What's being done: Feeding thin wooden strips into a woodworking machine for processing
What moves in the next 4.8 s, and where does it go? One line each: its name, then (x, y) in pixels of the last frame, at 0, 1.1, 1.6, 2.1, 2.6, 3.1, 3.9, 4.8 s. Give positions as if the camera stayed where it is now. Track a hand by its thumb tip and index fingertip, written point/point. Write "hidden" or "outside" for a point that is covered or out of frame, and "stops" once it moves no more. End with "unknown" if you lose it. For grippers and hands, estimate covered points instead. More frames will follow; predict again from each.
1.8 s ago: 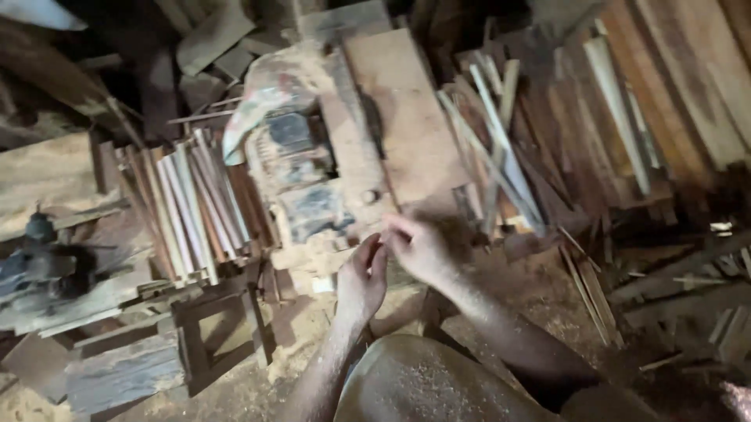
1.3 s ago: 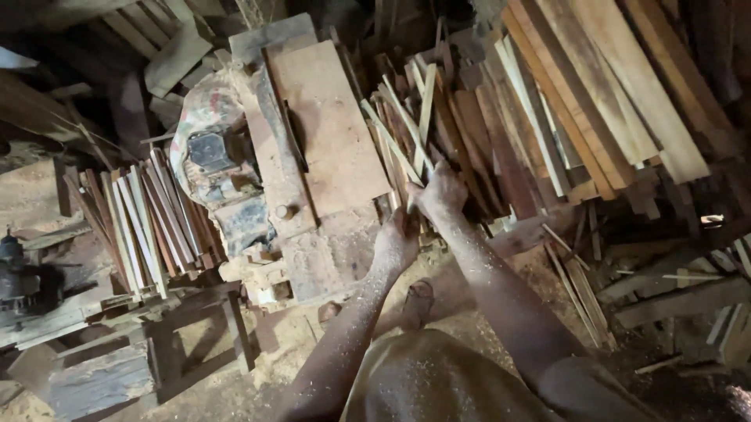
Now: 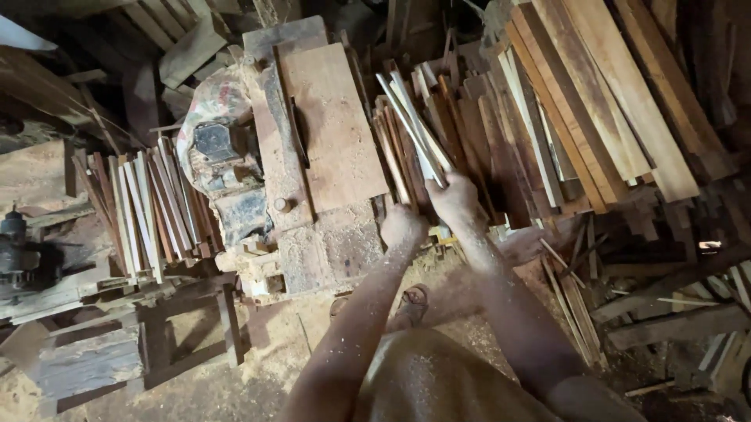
bundle of thin wood strips: (417, 131) (421, 157) (422, 160) (422, 162) (413, 161) (399, 178) (392, 176) (415, 163)
pale narrow wood strip: (420, 127) (417, 125) (423, 124) (421, 128) (429, 133) (423, 134) (421, 134) (430, 138)
left hand: (419, 218)/(406, 217) (416, 219)/(413, 224) (450, 241)/(416, 233) (450, 221)/(433, 232) (433, 220)/(436, 227) (430, 228)/(427, 233) (420, 217)/(417, 224) (425, 200)/(431, 205)
right hand: (427, 181)/(438, 184) (424, 183)/(431, 199) (431, 195)/(445, 197) (436, 195)/(447, 201) (407, 201)/(417, 211) (452, 198)/(462, 187) (440, 213)/(444, 205) (410, 240)/(423, 221)

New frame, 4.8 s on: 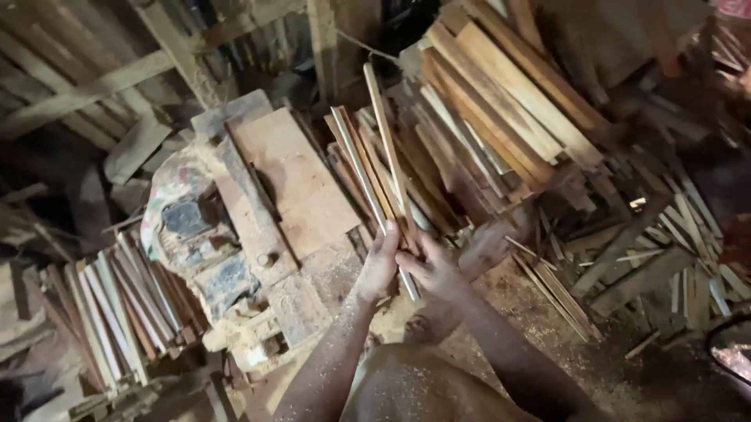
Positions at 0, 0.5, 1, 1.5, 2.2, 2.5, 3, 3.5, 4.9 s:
bundle of thin wood strips: (381, 188) (579, 51) (592, 48) (595, 58) stops
orange-brown wooden slat: (483, 138) (483, 138) (483, 138) (483, 138) (472, 112) (417, 156) (384, 181) (378, 195) (378, 195)
streaked tan and brown plank: (495, 94) (495, 94) (495, 94) (495, 94) (495, 94) (482, 110) (398, 165) (415, 160) (415, 160)
broad light tan plank: (530, 96) (530, 96) (530, 96) (530, 96) (530, 96) (530, 96) (530, 96) (509, 89) (475, 133)
reddish-brown wooden slat: hidden hidden hidden hidden hidden (598, 71) (598, 71) (598, 71) (545, 82)
left hand: (398, 217)/(404, 223) (583, 95)/(563, 114) (592, 103)/(580, 104) (454, 220)/(455, 224) (511, 159)/(490, 158) (445, 213)/(430, 205) (434, 192)/(393, 186) (454, 181)/(431, 174) (493, 159)/(473, 159)
right hand: (395, 257)/(401, 238) (547, 141)/(559, 133) (595, 79)/(603, 74) (517, 182)/(534, 163) (501, 195)/(505, 182) (512, 156)/(537, 132) (467, 181)/(477, 165) (513, 149)/(527, 134) (493, 158)/(499, 163)

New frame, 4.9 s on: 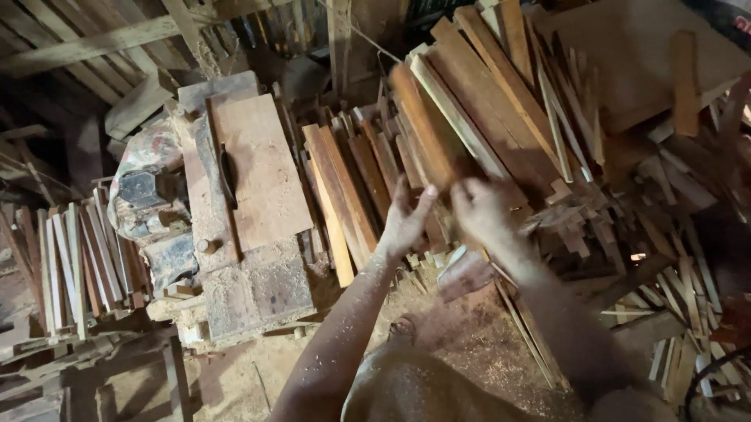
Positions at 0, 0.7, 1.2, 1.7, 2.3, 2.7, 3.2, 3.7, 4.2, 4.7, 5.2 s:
cream-colored plank: (460, 120) (371, 178) (345, 194) stops
long orange wooden slat: (514, 91) (514, 91) (514, 91) (514, 91) (519, 95) (539, 78) (409, 109) (366, 177) (354, 183) stops
yellowish wooden slat: hidden hidden hidden hidden hidden hidden (460, 99) (455, 108) (432, 120) (368, 147) (371, 173)
wide reddish-brown board: hidden hidden (424, 180) (424, 180) (424, 180) hidden hidden hidden hidden (416, 155) (421, 161)
left hand: (441, 190)/(427, 185) (366, 204)/(335, 190) (377, 211)/(344, 191) (388, 208)/(347, 177) (403, 201)/(375, 178) (473, 172)/(444, 128) (427, 182)/(413, 184) (377, 204)/(359, 178) (428, 216)/(394, 204) (424, 203)/(400, 182) (424, 206)/(420, 188)
right hand: (454, 187)/(462, 194) (393, 206)/(401, 212) (436, 187)/(457, 167) (455, 162)/(458, 156) (507, 127)/(542, 71) (490, 130)/(528, 81) (487, 148)/(510, 137) (432, 170)/(451, 147) (439, 202)/(465, 179) (423, 205)/(422, 196) (426, 209)/(435, 209)

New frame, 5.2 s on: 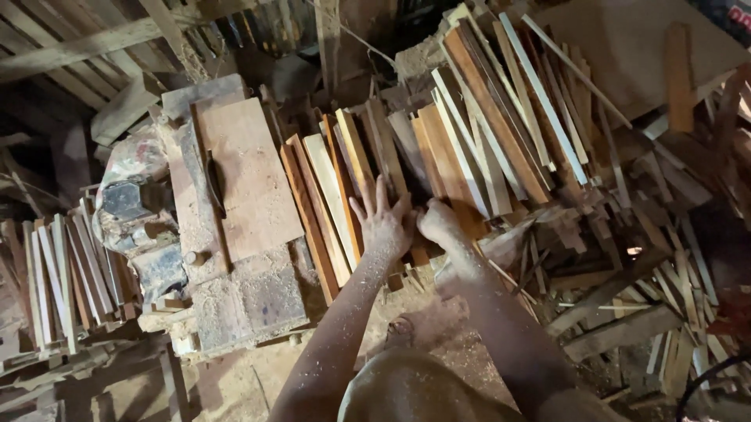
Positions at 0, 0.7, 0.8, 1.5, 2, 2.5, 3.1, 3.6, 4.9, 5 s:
wide reddish-brown board: (411, 164) (417, 157) (400, 170) (210, 319) (259, 285) (250, 277) (246, 261) (239, 239) (232, 308) (230, 306)
left hand: (414, 213)/(409, 194) (401, 206)/(397, 205) (395, 216)/(401, 227) (193, 331)/(198, 321) (262, 329)/(267, 323) (276, 355)/(247, 326) (259, 341)/(245, 303) (260, 313)/(241, 276) (221, 346)/(229, 354) (185, 334)/(194, 337)
right hand: (418, 214)/(427, 213) (433, 181)/(436, 184) (417, 188)/(419, 194) (221, 320)/(218, 286) (260, 254)/(267, 247) (250, 257)/(256, 249) (247, 239)/(254, 233) (250, 243)/(261, 233) (269, 304)/(242, 287) (268, 292)/(240, 284)

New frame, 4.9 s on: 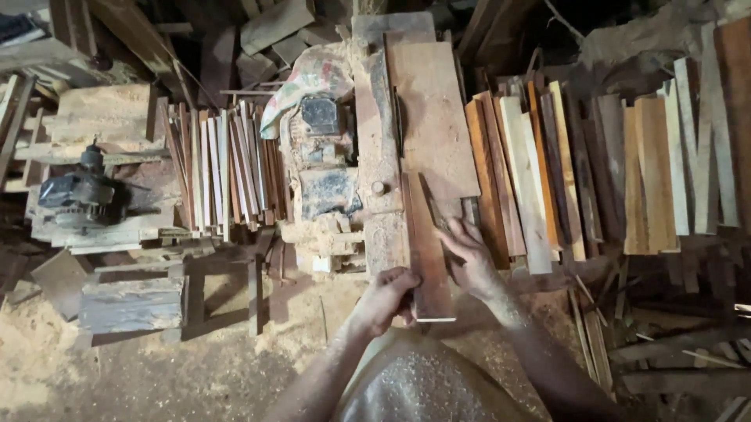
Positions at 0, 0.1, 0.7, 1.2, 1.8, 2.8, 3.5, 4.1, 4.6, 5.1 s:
wide reddish-brown board: (427, 246) (440, 244) (418, 223) (416, 204) (410, 161) (465, 204) (412, 216) (408, 183) (405, 150) (415, 228)
left hand: (417, 278)/(418, 287) (409, 257)/(411, 263) (441, 290)/(415, 258) (410, 273)/(413, 236) (416, 232)/(409, 192) (450, 234)/(447, 233) (419, 294)/(413, 255) (414, 263)/(412, 220) (420, 225)/(410, 188) (423, 276)/(414, 277)
right hand: (450, 251)/(438, 229) (456, 240)/(440, 225) (419, 208)/(428, 200) (418, 186)/(426, 181) (414, 174)/(423, 168) (467, 210)/(474, 204) (413, 203)/(420, 199) (408, 181)/(414, 176) (409, 174)/(415, 170) (427, 251)/(423, 240)

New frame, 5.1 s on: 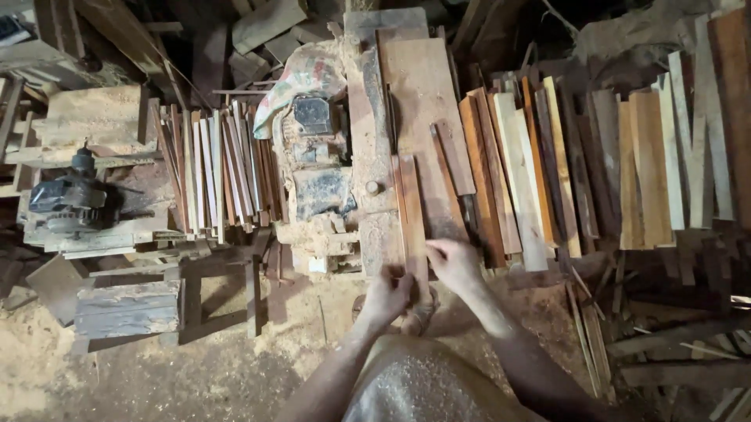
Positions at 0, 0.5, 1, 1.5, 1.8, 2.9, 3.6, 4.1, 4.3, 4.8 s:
wide reddish-brown board: (411, 226) (419, 203) (410, 216) (408, 188) (404, 166) (448, 200) (410, 217) (403, 204) (402, 190) (399, 161)
thin dark brown wood strip: (449, 182) (449, 182) (449, 182) (449, 182) (449, 182) (465, 171) (453, 175) stops
left hand: (419, 274)/(410, 276) (420, 272)/(421, 271) (406, 290)/(408, 255) (416, 267)/(404, 223) (411, 243)/(404, 202) (450, 257)/(442, 247) (417, 280)/(415, 275) (416, 297)/(403, 248) (405, 277)/(406, 235) (421, 247)/(408, 210)
right hand: (423, 249)/(419, 238) (417, 200)/(426, 210) (405, 203)/(414, 198) (402, 181)/(412, 177) (405, 184)/(415, 179) (454, 215)/(467, 211) (407, 222)/(416, 217) (401, 203)/(408, 198) (400, 191)/(407, 186) (401, 199)/(410, 194)

